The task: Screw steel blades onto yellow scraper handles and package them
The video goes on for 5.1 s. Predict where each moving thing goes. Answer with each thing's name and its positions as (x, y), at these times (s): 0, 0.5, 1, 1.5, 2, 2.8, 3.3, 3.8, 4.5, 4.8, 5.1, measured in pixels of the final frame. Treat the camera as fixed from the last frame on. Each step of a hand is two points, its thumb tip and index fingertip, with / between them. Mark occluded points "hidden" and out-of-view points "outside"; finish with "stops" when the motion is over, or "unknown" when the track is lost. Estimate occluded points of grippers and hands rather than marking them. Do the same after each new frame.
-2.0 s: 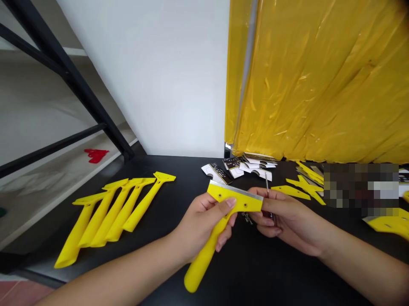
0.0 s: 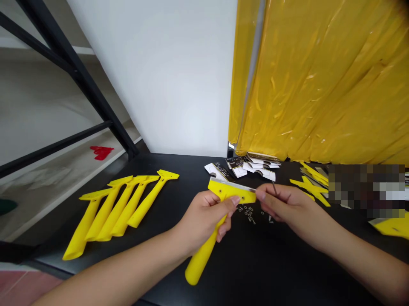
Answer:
small red-handled screwdriver: (275, 192) (283, 189) (290, 185) (303, 185) (293, 185) (303, 181) (306, 179) (305, 181) (299, 182) stops
left hand: (242, 197)/(231, 218) (239, 194)/(229, 215) stops
right hand: (255, 192)/(261, 207) (265, 181)/(265, 178) (274, 178)/(271, 186) (280, 176)/(303, 195) (274, 178)/(291, 194) (281, 174)/(296, 191) (283, 169)/(299, 187) (284, 173)/(298, 191) (279, 173)/(293, 189) stops

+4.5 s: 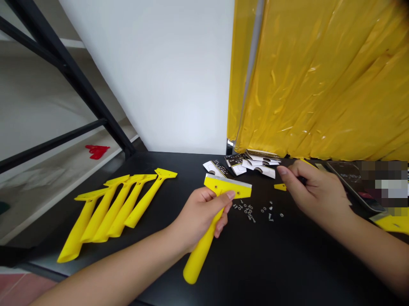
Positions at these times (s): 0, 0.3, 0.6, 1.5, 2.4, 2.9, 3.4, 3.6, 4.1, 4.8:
yellow scraper with steel blade: (215, 218) (215, 219) (216, 219) (227, 243) (232, 249) (232, 250) (230, 249) (227, 246) (214, 223) (208, 217)
small red-handled screwdriver: (300, 179) (299, 180) (301, 180) (320, 207) (304, 208) (302, 208) (301, 216) (299, 222) (264, 209) (259, 202)
small steel screw: hidden hidden hidden (272, 231) (267, 241) (266, 242) (264, 238) (258, 229) (239, 205) hidden
left hand: (237, 191)/(228, 211) (237, 191)/(227, 212) (237, 191)/(228, 212) (256, 223)/(246, 236) (262, 239)/(257, 248) (263, 239)/(259, 248) (263, 237)/(253, 246) (260, 230)/(245, 242) (241, 204)/(227, 218) (233, 199)/(221, 210)
right hand: (279, 171)/(294, 187) (278, 172)/(293, 188) (279, 172)/(295, 188) (330, 164)/(333, 193) (307, 166)/(307, 195) (302, 170)/(305, 197) (299, 186)/(320, 213) (296, 201)/(301, 219) (268, 214)/(269, 221) (257, 206)/(269, 208)

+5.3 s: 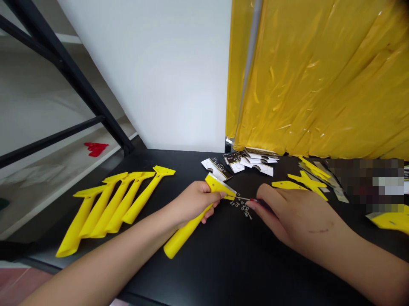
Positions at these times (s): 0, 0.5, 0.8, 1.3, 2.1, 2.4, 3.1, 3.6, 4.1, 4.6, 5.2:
yellow scraper with steel blade: (203, 212) (203, 211) (203, 211) (203, 211) (203, 211) (203, 211) (205, 205) (207, 201) (222, 216) (231, 231) (229, 215)
left hand: (227, 194)/(216, 205) (226, 193)/(215, 203) (226, 193)/(215, 203) (226, 193)/(215, 203) (227, 193)/(215, 204) (226, 192)/(215, 204) (223, 183)/(220, 191) (218, 179)/(221, 183) (240, 199)/(240, 210) (248, 217)/(249, 227) (238, 202)/(238, 192)
right hand: (253, 202)/(263, 207) (253, 202)/(261, 206) (253, 203)/(262, 209) (252, 203)/(262, 208) (253, 203)/(256, 202) (254, 204)/(256, 204) (269, 190)/(255, 182) (258, 198)/(243, 195) (257, 192)/(256, 195) (247, 205)/(248, 216) (260, 200)/(243, 190)

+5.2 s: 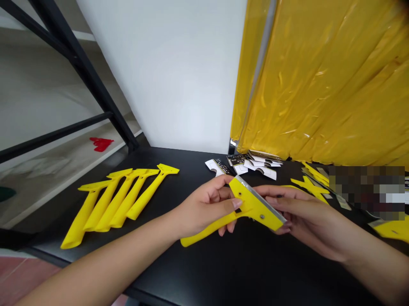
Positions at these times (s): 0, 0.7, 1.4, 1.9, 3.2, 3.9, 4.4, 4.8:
yellow scraper with steel blade: (235, 215) (235, 213) (217, 203) stops
small red-handled screwdriver: hidden hidden (281, 182) (285, 184) (274, 188) stops
left hand: (245, 202)/(244, 193) (245, 198)/(244, 194) (230, 178)/(227, 182) stops
right hand: (267, 201)/(249, 192) (265, 198)/(249, 195) (284, 174)/(281, 177) (279, 184)/(279, 191) (272, 186)/(271, 188) (273, 184)/(273, 187) (271, 186)/(269, 188) (273, 185)/(273, 186)

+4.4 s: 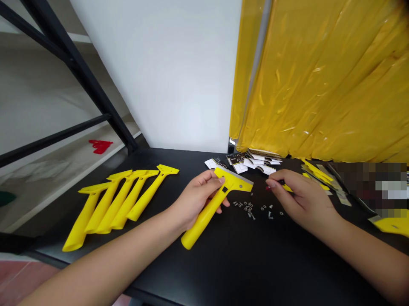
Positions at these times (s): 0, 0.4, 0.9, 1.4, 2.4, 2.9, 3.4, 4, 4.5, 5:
yellow scraper with steel blade: (215, 202) (214, 202) (214, 203) (215, 203) (229, 231) stops
small red-handled screwdriver: (270, 186) (272, 186) (272, 186) (271, 187) (278, 185) (278, 186) (277, 186) (277, 187) (276, 187) (279, 196)
left hand: (228, 179)/(225, 183) (228, 179)/(225, 182) (228, 179)/(225, 183) (228, 179)/(225, 183) (245, 211)/(244, 214) (244, 211)/(247, 216) (244, 213)/(252, 219) (245, 212)/(247, 216) (247, 213)/(247, 217) (248, 211)/(245, 216)
right hand: (269, 184)/(268, 186) (272, 183)/(272, 184) (272, 182)/(272, 185) (270, 183)/(269, 187) (287, 169)/(281, 179) (285, 170)/(279, 179) (284, 171)/(278, 181) (283, 171)/(277, 182) (282, 171)/(277, 183) (281, 187)/(280, 192)

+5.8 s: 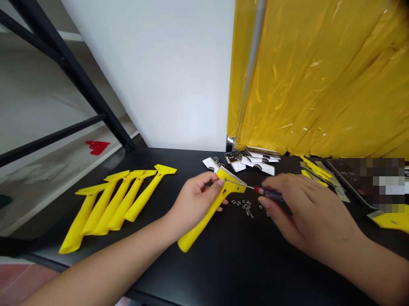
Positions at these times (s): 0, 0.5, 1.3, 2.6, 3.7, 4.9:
yellow scraper with steel blade: (213, 205) (211, 204) (211, 206) (210, 207) (204, 203) hidden
left hand: (228, 181)/(225, 188) (225, 179)/(222, 186) (227, 183)/(224, 189) (226, 182)/(224, 188) (223, 182)/(221, 182) (185, 205)/(187, 184)
right hand: (261, 197)/(263, 196) (253, 199)/(257, 198) (256, 199)/(259, 191) (255, 198)/(256, 196) (253, 186)/(247, 204) unknown

